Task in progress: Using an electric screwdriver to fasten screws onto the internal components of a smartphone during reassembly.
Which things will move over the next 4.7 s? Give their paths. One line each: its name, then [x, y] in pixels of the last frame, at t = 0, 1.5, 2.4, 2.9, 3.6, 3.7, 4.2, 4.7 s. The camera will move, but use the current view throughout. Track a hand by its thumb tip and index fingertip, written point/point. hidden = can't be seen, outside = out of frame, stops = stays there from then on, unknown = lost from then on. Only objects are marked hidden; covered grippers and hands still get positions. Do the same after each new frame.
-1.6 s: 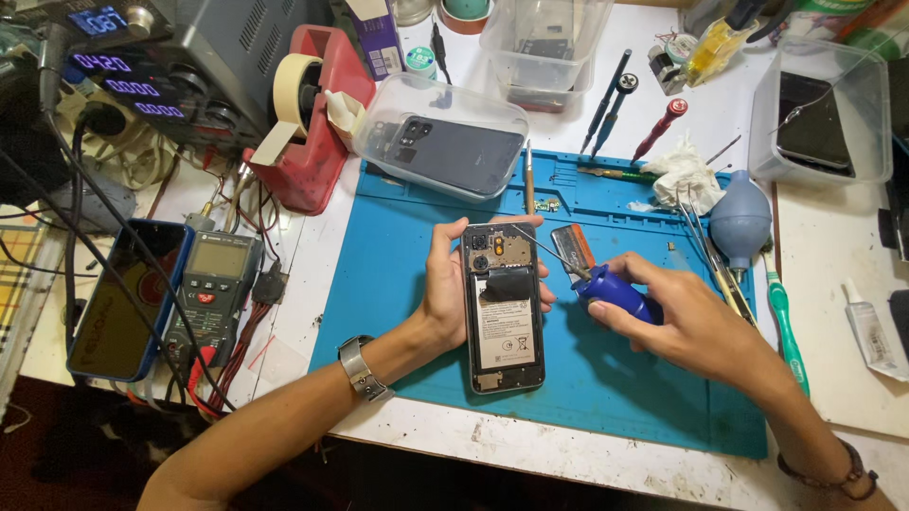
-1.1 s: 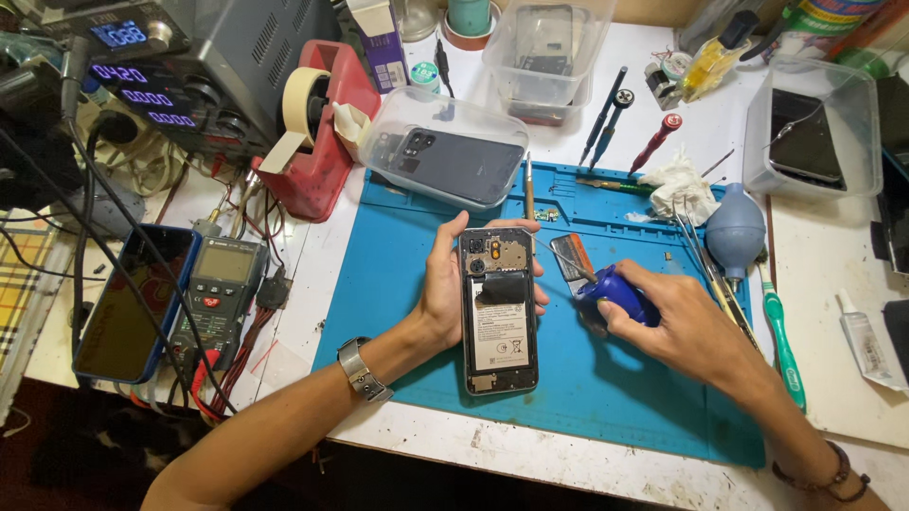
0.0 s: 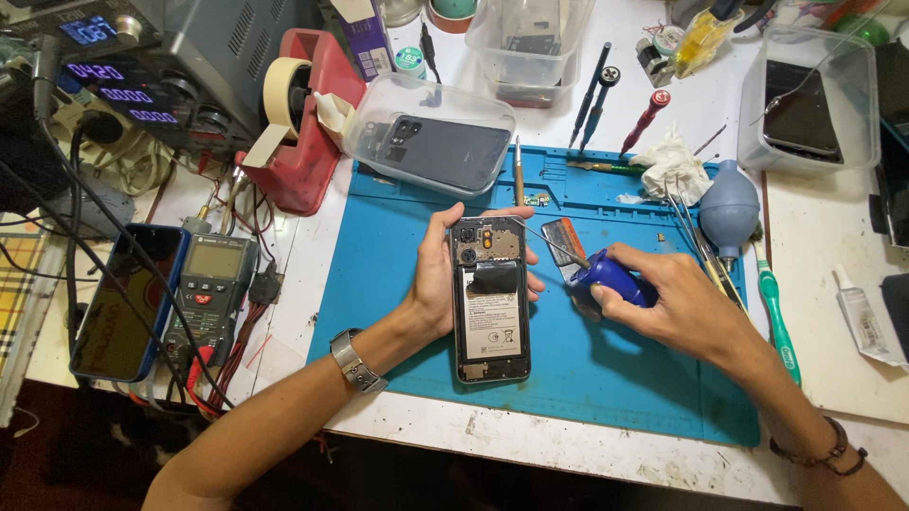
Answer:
left hand: [456, 214]/[532, 216] [473, 213]/[542, 224] [465, 216]/[540, 221] [467, 216]/[541, 224] [469, 215]/[544, 227] stops

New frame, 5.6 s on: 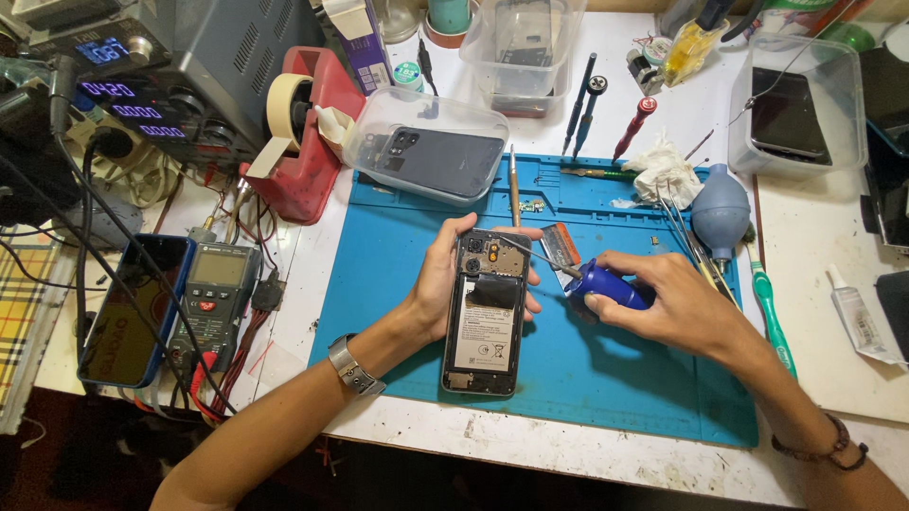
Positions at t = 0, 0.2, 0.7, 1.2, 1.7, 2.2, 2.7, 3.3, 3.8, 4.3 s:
left hand: [472, 223]/[543, 240] [474, 223]/[545, 242] [474, 223]/[544, 244] [474, 223]/[544, 244] [475, 223]/[545, 244] [481, 222]/[548, 246] [482, 224]/[549, 246] [484, 223]/[550, 251] [487, 223]/[552, 254] [488, 223]/[555, 256]

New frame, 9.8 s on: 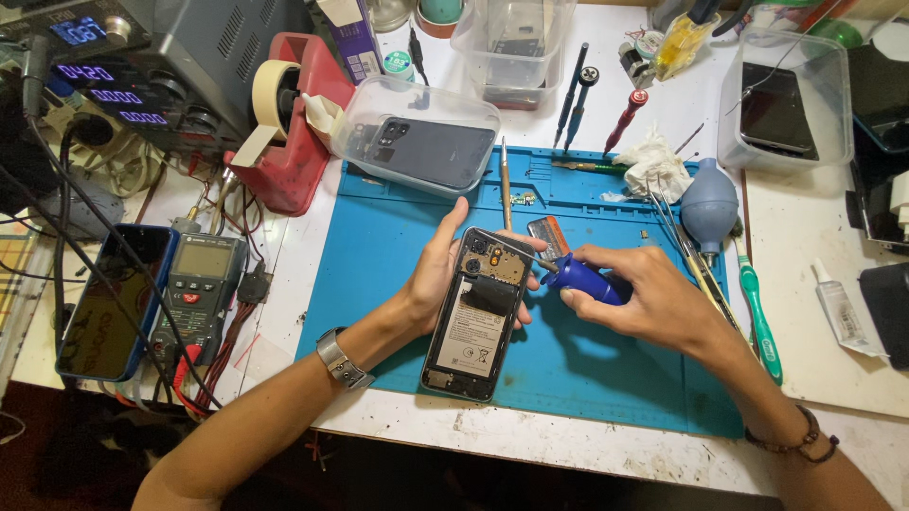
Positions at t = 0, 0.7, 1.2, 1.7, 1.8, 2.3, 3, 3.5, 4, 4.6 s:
open smartphone with exposed battery: [477, 315] [477, 314] [474, 313] [474, 319] [474, 318] [475, 321] [476, 321] [476, 321] [476, 321] [503, 321]
blue electric screwdriver: [591, 282] [587, 285] [615, 278] [617, 286] [618, 284] [629, 286] [690, 262] [677, 263] [699, 237] [638, 258]
left hand: [457, 207]/[546, 253] [458, 206]/[548, 250] [504, 248]/[492, 249] [502, 283]/[500, 242] [506, 283]/[505, 236] [510, 261]/[504, 255] [464, 221]/[455, 220] [465, 254]/[408, 261] [530, 323]/[491, 232] [547, 351]/[507, 271]
right hand: [566, 304]/[560, 283] [562, 306]/[559, 285] [590, 297]/[587, 294] [590, 309]/[594, 306] [589, 307]/[589, 305] [604, 312]/[598, 303] [664, 271]/[660, 280] [643, 277]/[653, 289] [671, 230]/[668, 228] [615, 267]/[614, 262]

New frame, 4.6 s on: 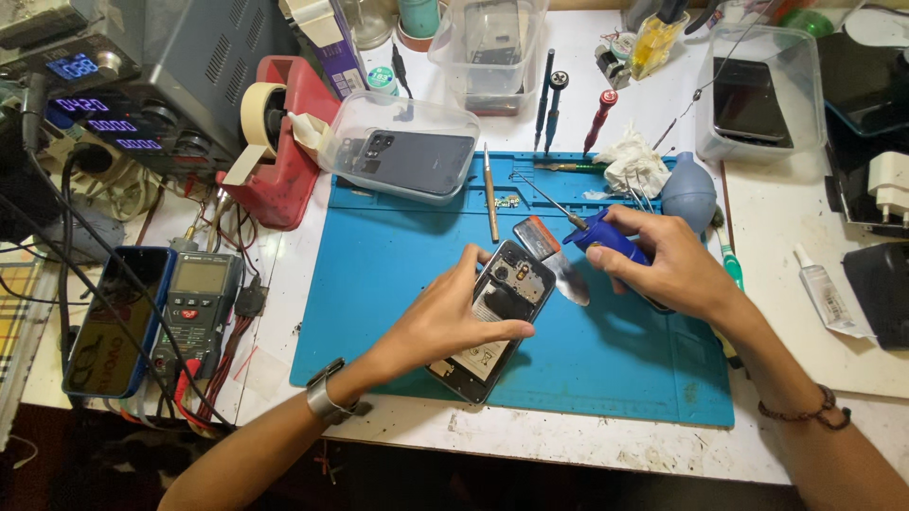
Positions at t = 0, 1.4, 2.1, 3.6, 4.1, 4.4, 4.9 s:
open smartphone with exposed battery: [491, 321] [463, 254] [449, 240] [459, 245] [464, 250] [459, 255] [452, 278]
blue electric screwdriver: [618, 251] [617, 258] [641, 252] [629, 259] [637, 246] [626, 256] [624, 260]
left hand: [533, 347]/[493, 272] [503, 254]/[509, 234] [479, 254]/[477, 204] [489, 260]/[493, 209] [494, 267]/[500, 215] [468, 282]/[507, 231] [441, 203]/[517, 267]
right hand: [596, 261]/[596, 256] [576, 281]/[574, 249] [618, 280]/[606, 254] [609, 287]/[606, 267] [618, 274]/[606, 245] [608, 284]/[586, 251] [602, 287]/[595, 261]

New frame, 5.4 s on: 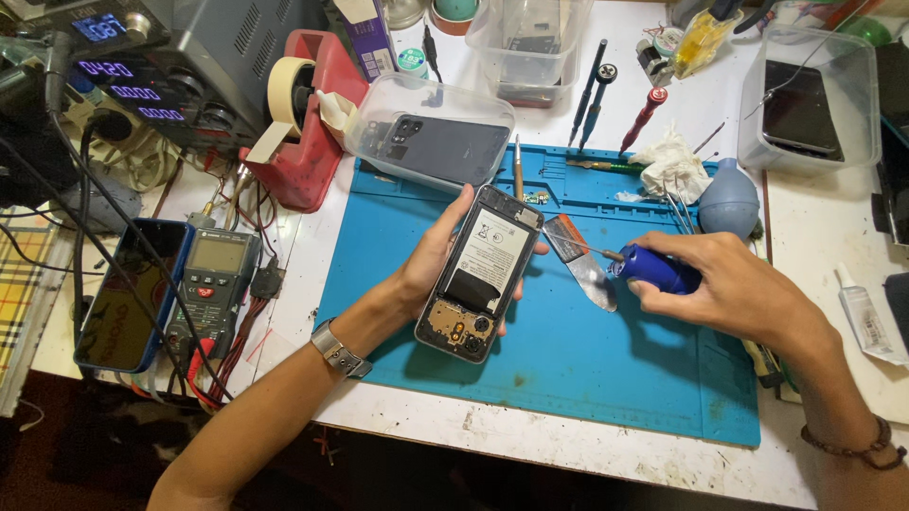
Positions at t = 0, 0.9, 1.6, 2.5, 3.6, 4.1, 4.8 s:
blue electric screwdriver: [659, 270] [648, 286] [638, 290] [643, 289] [646, 289] [644, 298] [642, 310]
left hand: [469, 192]/[551, 262] [473, 193]/[550, 257] [465, 189]/[550, 244] stops
right hand: [633, 299]/[627, 269] [628, 315]/[626, 295] [621, 323]/[612, 288] [621, 319]/[619, 300] [623, 316]/[624, 297] [627, 331]/[617, 303] [618, 345]/[614, 325]

